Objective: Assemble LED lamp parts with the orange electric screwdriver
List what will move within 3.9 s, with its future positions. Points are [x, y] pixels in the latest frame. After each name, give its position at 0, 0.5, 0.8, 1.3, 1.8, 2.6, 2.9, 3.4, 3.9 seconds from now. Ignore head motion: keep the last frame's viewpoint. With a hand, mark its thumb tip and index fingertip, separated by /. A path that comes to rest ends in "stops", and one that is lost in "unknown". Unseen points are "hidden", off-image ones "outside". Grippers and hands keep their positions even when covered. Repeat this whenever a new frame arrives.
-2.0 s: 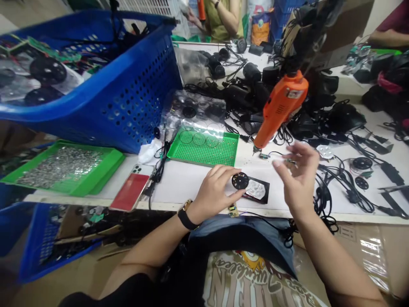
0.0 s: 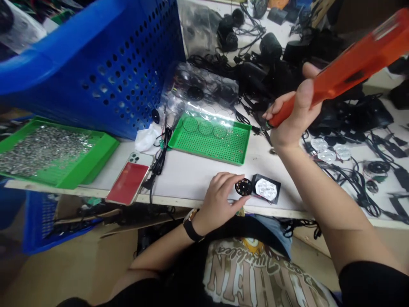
orange electric screwdriver: [342, 72] outside outside [391, 211] [380, 210] [379, 220] [402, 218] [380, 142] [325, 105]
black perforated round disc: [243, 187] [268, 190] [270, 191] [270, 191] [270, 191] [271, 191] [269, 191] [272, 187] [280, 182]
white LED module with wired circuit board: [266, 188] [272, 193] [272, 194] [271, 194] [271, 194] [272, 194] [269, 194] [266, 191] [276, 189]
left hand: [249, 197]/[247, 179] [271, 199]/[271, 181] [273, 198]/[275, 182] [272, 198]/[275, 182] [274, 197]/[274, 182] [273, 197]/[276, 186] [273, 200]/[276, 186] [266, 196]/[270, 176] [284, 196]/[278, 186]
right hand: [305, 86]/[300, 76] outside/[401, 167] outside/[381, 177] [395, 216]/[348, 176] [382, 213]/[336, 176] [354, 215]/[323, 186] [347, 211]/[323, 183] [335, 153]/[340, 139] [291, 206]/[283, 181]

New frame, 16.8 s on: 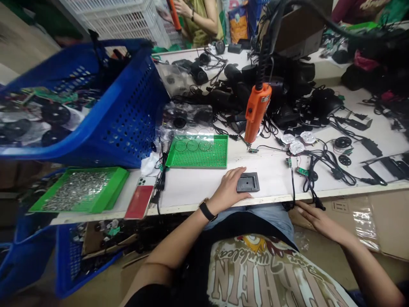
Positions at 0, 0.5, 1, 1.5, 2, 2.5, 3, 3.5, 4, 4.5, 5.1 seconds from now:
white LED module with wired circuit board: [288, 139] [286, 136] [253, 173] [247, 181] stops
left hand: [251, 197]/[248, 170] [242, 189]/[241, 173] [251, 190]/[248, 167] [246, 196]/[249, 174] [183, 157]/[175, 145] [214, 173]/[210, 163] [252, 190]/[248, 174] stops
right hand: [295, 206]/[291, 202] [281, 141]/[288, 131] [253, 182]/[253, 165] [244, 188]/[249, 176] [248, 193]/[253, 168] [261, 184]/[263, 166] [255, 185]/[251, 175] [253, 187]/[251, 176] [251, 186]/[247, 175] [251, 186]/[248, 180] [253, 187]/[253, 184]

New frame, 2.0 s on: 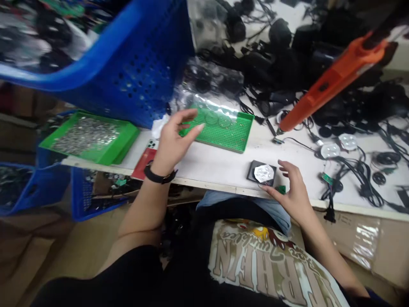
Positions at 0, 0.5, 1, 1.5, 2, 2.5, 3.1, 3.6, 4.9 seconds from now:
left hand: [205, 128]/[199, 112] [232, 155]/[231, 144] [269, 185]/[270, 167] [267, 185]/[271, 168] [265, 182]/[267, 165] [268, 183]/[268, 166] [267, 183]/[272, 168] [266, 183]/[270, 167] [265, 185]/[262, 173]
right hand: [265, 188]/[278, 163] [282, 182]/[290, 163] [273, 181]/[273, 169] [270, 182]/[273, 171] [269, 180]/[269, 168] [269, 180]/[268, 173] [270, 181]/[271, 179] [270, 182]/[275, 176] [271, 184]/[273, 175]

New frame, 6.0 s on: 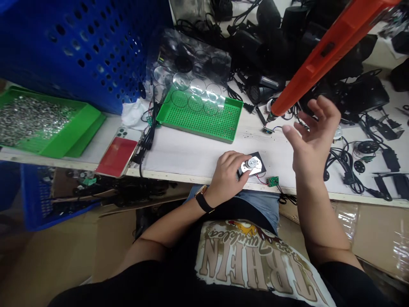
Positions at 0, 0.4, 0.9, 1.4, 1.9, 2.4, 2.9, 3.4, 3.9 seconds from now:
orange electric screwdriver: [326, 55] [350, 58] [360, 116] [352, 154] [364, 96] [360, 99] [343, 118] [341, 119] [341, 127]
left hand: [251, 171]/[252, 159] [257, 170]/[254, 156] [256, 167]/[254, 157] [254, 178]/[263, 170] [246, 177]/[259, 171] stops
right hand: [283, 129]/[318, 100] [292, 97]/[316, 79] [293, 136]/[299, 123] [281, 160]/[292, 147] [356, 116]/[324, 80] outside/[327, 88] [369, 136]/[301, 104] [379, 136]/[307, 103] [408, 153]/[301, 108]

